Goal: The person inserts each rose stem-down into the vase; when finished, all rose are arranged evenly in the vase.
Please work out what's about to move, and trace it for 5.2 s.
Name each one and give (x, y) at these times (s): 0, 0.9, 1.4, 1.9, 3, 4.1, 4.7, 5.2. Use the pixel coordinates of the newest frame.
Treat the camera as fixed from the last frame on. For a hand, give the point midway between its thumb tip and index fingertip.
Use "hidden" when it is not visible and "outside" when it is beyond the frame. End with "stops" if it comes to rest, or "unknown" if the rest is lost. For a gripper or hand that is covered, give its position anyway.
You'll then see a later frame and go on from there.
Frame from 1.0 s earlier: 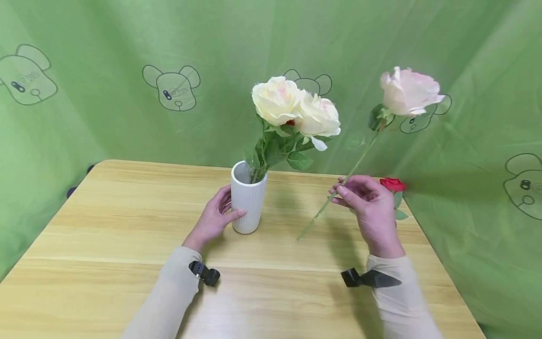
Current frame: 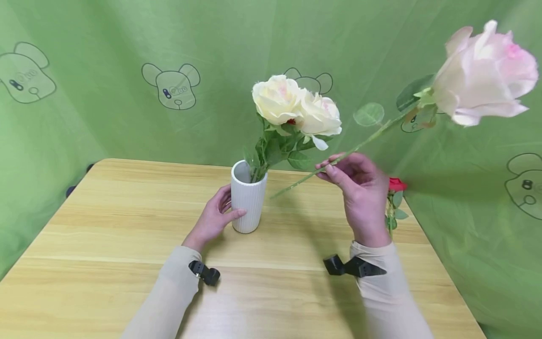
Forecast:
pale pink rose: (445, 92) (447, 76) (449, 75) (457, 73) (418, 127) (375, 120) (352, 117) (335, 123)
right hand: (340, 166) (339, 155) (339, 152) (343, 148) (318, 159) (297, 161) (293, 163) (289, 165)

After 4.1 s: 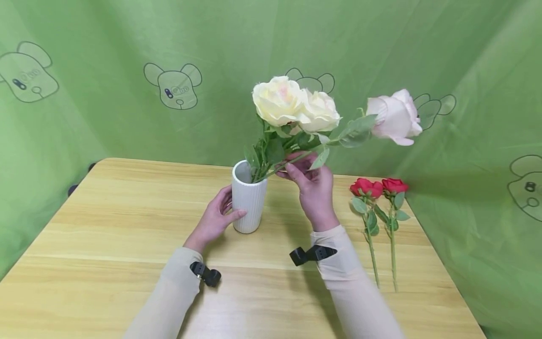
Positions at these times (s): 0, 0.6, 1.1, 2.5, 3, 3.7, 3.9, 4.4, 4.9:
pale pink rose: (377, 121) (354, 118) (337, 124) (315, 138) stops
right hand: (299, 162) (294, 163) (291, 166) (307, 183) (319, 194) (363, 207) (377, 217) (381, 234) (380, 236)

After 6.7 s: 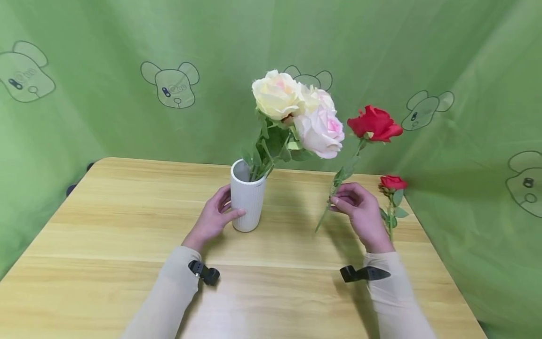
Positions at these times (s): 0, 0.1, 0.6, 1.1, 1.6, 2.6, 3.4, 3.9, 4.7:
red rose: (368, 136) (364, 133) (369, 126) (374, 116) (400, 113) (434, 104) (419, 106) (376, 108) (333, 125)
right hand: (345, 195) (344, 193) (339, 189) (333, 181) (333, 172) (337, 152) (322, 153) (302, 161) (284, 169)

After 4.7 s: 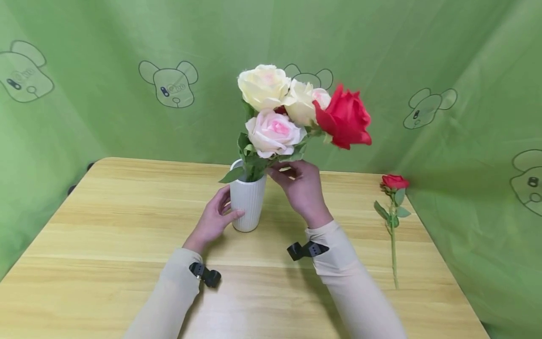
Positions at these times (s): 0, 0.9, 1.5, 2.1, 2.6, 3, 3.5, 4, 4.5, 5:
red rose: (333, 123) (339, 143) (321, 143) (307, 151) stops
red rose: (394, 189) (394, 189) (394, 189) (394, 189) (394, 189) (394, 189) (394, 189) (395, 191) (395, 192) (392, 168)
right hand: (283, 168) (294, 163) (287, 167) (286, 170) (314, 183) (354, 189) (394, 206) (401, 227) (403, 231) (393, 219)

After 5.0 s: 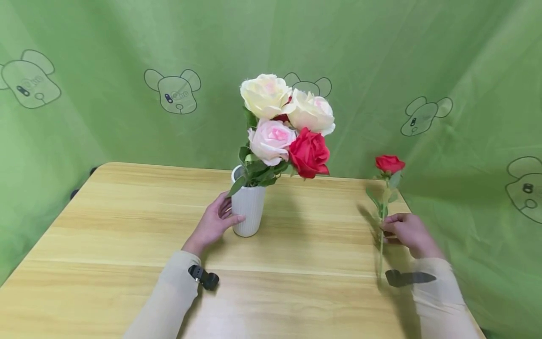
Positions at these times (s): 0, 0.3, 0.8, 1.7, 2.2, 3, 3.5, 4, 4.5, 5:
red rose: (389, 172) (385, 160) (388, 139) (388, 124) (380, 123) (394, 117) (416, 108) (440, 102) (438, 106) (404, 108)
right hand: (392, 224) (384, 214) (366, 197) (342, 181) (330, 178) (330, 170) (335, 159) (344, 145) (344, 143) (324, 160)

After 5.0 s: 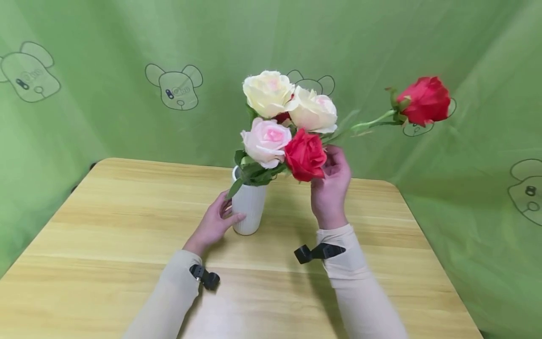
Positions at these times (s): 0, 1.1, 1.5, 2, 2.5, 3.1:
red rose: (411, 107) (365, 112) (349, 119) (344, 146) (327, 142) (302, 149)
right hand: (326, 159) (296, 167) (290, 170) (289, 171) (294, 168) (283, 176)

